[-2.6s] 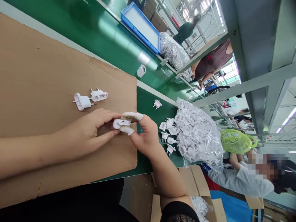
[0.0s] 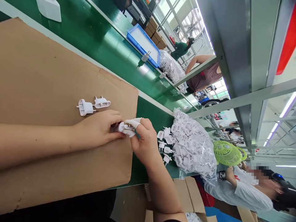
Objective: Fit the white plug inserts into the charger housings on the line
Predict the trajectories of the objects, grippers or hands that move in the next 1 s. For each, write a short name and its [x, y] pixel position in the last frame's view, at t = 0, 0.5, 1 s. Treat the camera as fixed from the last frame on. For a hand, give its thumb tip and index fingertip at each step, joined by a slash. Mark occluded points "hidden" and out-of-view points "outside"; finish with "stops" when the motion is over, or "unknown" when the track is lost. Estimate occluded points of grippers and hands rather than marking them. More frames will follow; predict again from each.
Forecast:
white charger housing: [122, 128] [125, 130] [123, 69]
white two-pin plug insert: [129, 129] [130, 128] [113, 68]
left hand: [127, 132]/[119, 130] [121, 132]/[124, 121] [120, 78]/[114, 75]
right hand: [132, 129]/[125, 127] [132, 131]/[129, 134] [135, 116]/[130, 112]

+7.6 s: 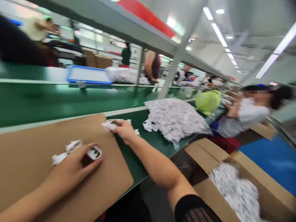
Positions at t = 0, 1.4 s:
white charger housing: [94, 154] [86, 156]
white two-pin plug insert: [109, 126] [88, 153]
left hand: [99, 160]/[97, 148] [92, 158]/[92, 158]
right hand: [98, 126]/[103, 125] [93, 153]/[80, 153]

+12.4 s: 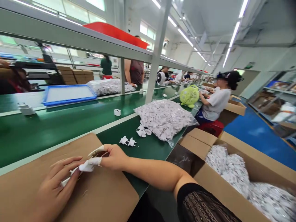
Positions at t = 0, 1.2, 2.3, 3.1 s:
white charger housing: [117, 112] [117, 112] [100, 124] [82, 182]
white two-pin plug insert: [86, 166] hidden [98, 155] [90, 175]
left hand: [75, 171]/[80, 165] [56, 166]/[53, 163] [98, 127]/[93, 119] [93, 179]/[93, 175]

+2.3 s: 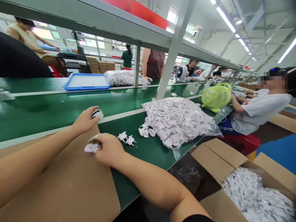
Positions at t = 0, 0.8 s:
white charger housing: [97, 115] [66, 172]
white two-pin plug insert: [92, 147] [75, 167]
left hand: [100, 117]/[98, 108] [79, 173]/[83, 166]
right hand: [95, 150]/[89, 145] [80, 164]/[68, 163]

